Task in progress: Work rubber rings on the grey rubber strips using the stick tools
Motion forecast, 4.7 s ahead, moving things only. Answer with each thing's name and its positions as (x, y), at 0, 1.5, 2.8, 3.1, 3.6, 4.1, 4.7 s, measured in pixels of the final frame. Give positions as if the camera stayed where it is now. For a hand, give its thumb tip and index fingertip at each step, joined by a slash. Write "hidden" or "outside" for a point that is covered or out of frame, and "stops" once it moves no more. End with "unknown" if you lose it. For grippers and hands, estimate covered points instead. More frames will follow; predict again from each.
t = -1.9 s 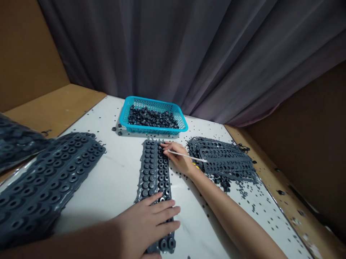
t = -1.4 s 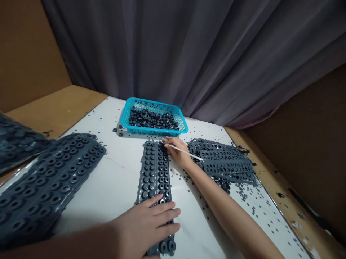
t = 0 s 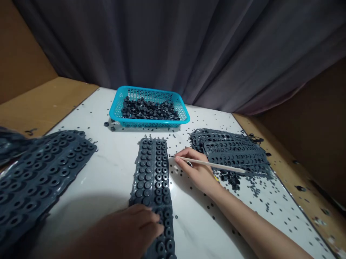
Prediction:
thin white stick tool: (210, 164) (197, 161) (196, 162) (198, 167) (198, 174) (200, 181) (201, 167)
left hand: (150, 247)/(161, 233) (156, 159)/(154, 158) (156, 161)/(157, 165) (156, 161)/(157, 165) (157, 161)/(156, 164) (158, 161)/(156, 164) (154, 162)/(155, 157)
right hand: (176, 158)/(176, 161) (165, 161)/(168, 162) (165, 165)/(167, 166) (165, 166)/(166, 166) (165, 167)/(165, 168) (165, 165)/(166, 169) (169, 158)/(170, 158)

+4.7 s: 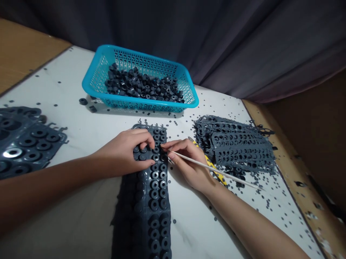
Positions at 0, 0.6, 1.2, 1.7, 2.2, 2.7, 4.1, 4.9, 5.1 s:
thin white stick tool: (214, 170) (206, 163) (208, 172) (210, 177) (215, 154) (207, 159) (217, 164) (214, 164) (209, 160)
left hand: (149, 156)/(150, 150) (153, 148)/(153, 151) (152, 148)/(153, 152) (153, 148)/(153, 152) (151, 151)/(153, 148) (152, 150)/(154, 149) (148, 138)/(152, 134) (153, 144)/(154, 141) (154, 142)/(154, 142)
right hand: (169, 154)/(171, 154) (163, 158)/(165, 158) (163, 159)/(163, 159) (163, 155)/(163, 158) (177, 142)/(178, 145) (165, 154)/(166, 154) (176, 144)/(177, 146) (173, 146)/(173, 148) (167, 149)/(168, 149)

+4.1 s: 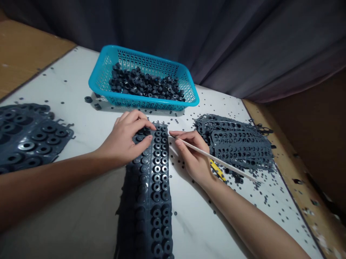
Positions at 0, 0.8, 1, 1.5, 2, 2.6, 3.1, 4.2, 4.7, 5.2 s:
thin white stick tool: (216, 159) (214, 158) (208, 155) (202, 156) (202, 159) (260, 167) (276, 188) outside outside outside
left hand: (150, 135)/(154, 131) (155, 141)/(156, 138) (156, 139)/(155, 139) (155, 138)/(154, 141) (155, 139)/(155, 141) (158, 136)/(156, 135) (134, 198)/(140, 184) (154, 217)/(154, 220) stops
right hand: (178, 140)/(178, 142) (174, 142)/(175, 144) (168, 145)/(169, 145) (163, 147)/(164, 146) (164, 146)/(163, 146) (213, 133)/(212, 132) (221, 160)/(220, 161) (169, 247)/(167, 250) (167, 250)/(165, 256) (170, 244)/(168, 253)

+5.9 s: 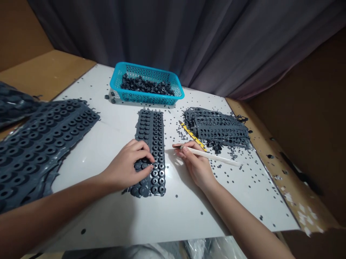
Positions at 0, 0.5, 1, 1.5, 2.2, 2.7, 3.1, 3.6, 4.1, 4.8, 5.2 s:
thin white stick tool: (210, 156) (209, 194) (191, 220) (185, 234) (193, 217) (187, 235) (183, 238) (200, 210) (238, 163) (190, 212) (194, 206)
left hand: (150, 164)/(152, 164) (132, 190)/(133, 196) (123, 209)/(140, 199) (123, 208)/(140, 198) (122, 208)/(140, 200) (122, 207)/(141, 199) (122, 207)/(139, 200) (121, 208)/(141, 200) (120, 208)/(141, 198) (122, 209)/(143, 193) (120, 208)/(142, 195)
right hand: (183, 147)/(182, 150) (166, 178)/(166, 181) (149, 204)/(149, 203) (148, 199)/(151, 208) (151, 202)/(149, 202) (148, 200)/(156, 208) (147, 196)/(150, 205) (152, 190)/(152, 192) (198, 139)/(199, 140) (147, 194)/(148, 191) (154, 174)/(154, 177)

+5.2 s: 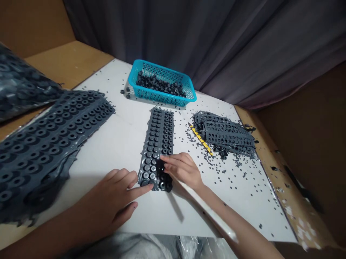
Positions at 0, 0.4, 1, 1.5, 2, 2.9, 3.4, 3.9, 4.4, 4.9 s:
thin white stick tool: (203, 204) (200, 195) (191, 224) (197, 197) (188, 216) (195, 191) (194, 188) (195, 187) (195, 198) (214, 170)
left hand: (131, 198)/(152, 188) (126, 182)/(136, 171) (134, 207)/(152, 189) (131, 203)/(151, 181) (131, 202)/(151, 181) (133, 202)/(155, 179) stops
right hand: (165, 170)/(165, 173) (159, 188)/(158, 185) (160, 179)/(160, 186) (158, 180)/(158, 178) (158, 170)/(160, 175) (160, 174)/(159, 171) (158, 171)/(157, 169) (159, 172)/(159, 168) (158, 170)/(157, 170) (177, 150)/(174, 150)

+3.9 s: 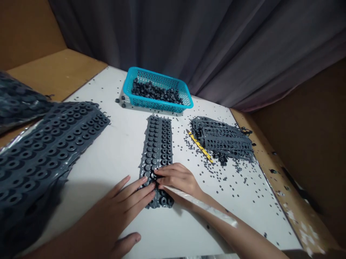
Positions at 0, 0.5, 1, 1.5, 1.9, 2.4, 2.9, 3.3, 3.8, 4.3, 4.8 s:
thin white stick tool: (198, 204) (198, 216) (216, 185) (196, 207) (213, 181) (215, 172) (199, 183) (198, 186) (198, 186) (199, 190) (200, 201)
left hand: (130, 224)/(156, 197) (132, 223)/(156, 198) (130, 223)/(156, 196) (130, 224)/(155, 197) (130, 223)/(156, 198) (139, 183)/(147, 179) (147, 174)/(150, 173) (148, 175)/(151, 176) (151, 171)/(150, 176) stops
right hand: (159, 188)/(158, 184) (158, 185)/(156, 185) (177, 163)/(173, 163) (158, 177)/(156, 178) (185, 153)/(181, 151) (176, 161)/(174, 163) (162, 178)/(160, 178) (162, 182)/(160, 181) (162, 181)/(161, 181) (162, 180)/(160, 182) (163, 182)/(159, 185)

